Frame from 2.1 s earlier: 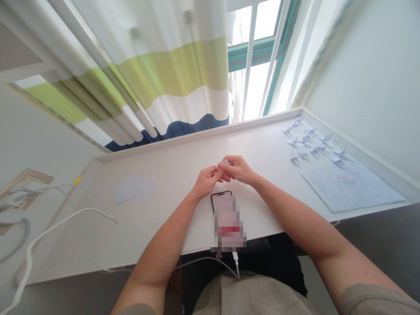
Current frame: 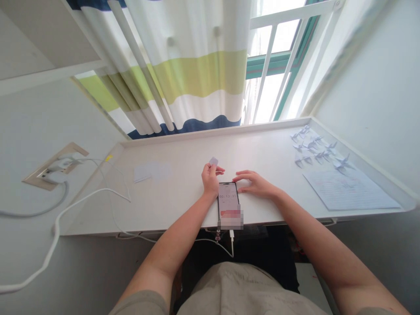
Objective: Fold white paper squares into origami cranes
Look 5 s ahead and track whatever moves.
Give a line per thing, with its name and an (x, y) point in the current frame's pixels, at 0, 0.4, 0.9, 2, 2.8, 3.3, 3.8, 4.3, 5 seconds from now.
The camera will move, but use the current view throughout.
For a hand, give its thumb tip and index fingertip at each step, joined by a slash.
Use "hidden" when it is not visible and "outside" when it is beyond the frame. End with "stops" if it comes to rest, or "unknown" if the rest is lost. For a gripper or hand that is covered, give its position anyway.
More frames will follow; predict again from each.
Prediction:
small folded white paper: (213, 162) (215, 162) (215, 162) (218, 161) (221, 159) (222, 161) (219, 161) (218, 159) (222, 159)
left hand: (214, 163)/(217, 169) (215, 162)/(218, 169) (215, 163)/(218, 169) (218, 162)/(221, 165) (223, 160)/(221, 163) (224, 163)/(221, 166) (221, 162)/(219, 165) (220, 160)/(218, 162) (226, 161)/(223, 163)
right hand: (236, 191)/(232, 182) (236, 191)/(232, 182) (236, 192)/(232, 183) (238, 181)/(234, 177) (237, 191)/(225, 173) (238, 199)/(223, 176) (236, 197)/(223, 175) (234, 185)/(227, 175) (225, 163)/(220, 159)

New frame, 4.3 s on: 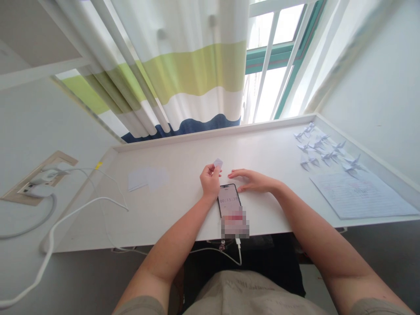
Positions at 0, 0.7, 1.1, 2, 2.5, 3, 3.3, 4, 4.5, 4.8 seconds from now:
small folded white paper: (218, 164) (222, 164) (225, 166) stops
left hand: (220, 165)/(218, 167) (227, 166)/(223, 168) (229, 168)/(225, 170) (232, 168)/(230, 172) (232, 169)/(230, 175) (231, 167)/(231, 175) (233, 170)/(232, 176) stops
right hand: (236, 192)/(228, 180) (226, 169)/(219, 164) (226, 167)/(227, 168) (228, 166)/(232, 162) (228, 165)/(232, 172) stops

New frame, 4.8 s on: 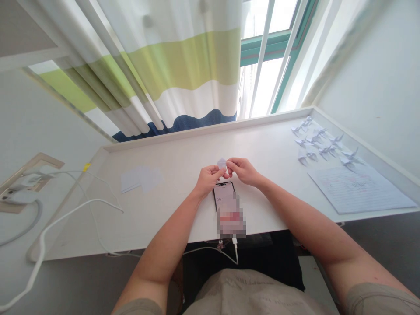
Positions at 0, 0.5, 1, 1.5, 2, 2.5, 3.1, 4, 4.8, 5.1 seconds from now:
right hand: (224, 162)/(229, 172) (223, 165)/(229, 174) (223, 164)/(229, 174) (223, 165)/(229, 176) (226, 163)/(223, 160) (225, 169)/(220, 163) (225, 166)/(222, 164) stops

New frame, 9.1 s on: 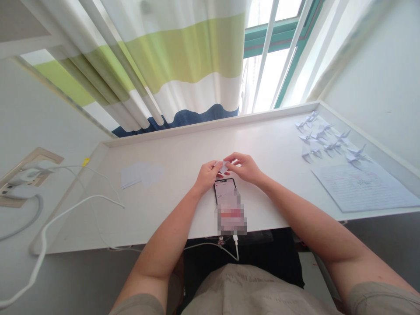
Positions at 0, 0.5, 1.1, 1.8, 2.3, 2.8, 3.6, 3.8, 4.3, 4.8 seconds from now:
left hand: (226, 159)/(227, 167) (226, 162)/(227, 168) (224, 161)/(223, 165) (226, 161)/(226, 164) (227, 161)/(227, 167) (224, 159)/(225, 168) (228, 163)/(225, 168) (230, 166)/(225, 172) (230, 165)/(227, 172) (228, 163)/(226, 167)

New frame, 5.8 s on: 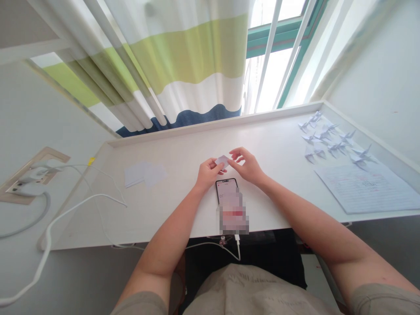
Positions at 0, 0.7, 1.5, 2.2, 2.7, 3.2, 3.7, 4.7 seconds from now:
left hand: (228, 162)/(223, 163) (224, 164)/(223, 159) (225, 158)/(226, 158) (227, 162)/(226, 154) (230, 163)/(220, 163) (231, 164)/(226, 162) (228, 163)/(226, 164) (228, 165)/(230, 163)
right hand: (228, 160)/(228, 156) (226, 166)/(223, 169) (229, 163)/(227, 168) (229, 162)/(228, 165) (228, 161)/(226, 164) (227, 165)/(225, 165) (228, 165)/(228, 165) (225, 162)/(225, 158)

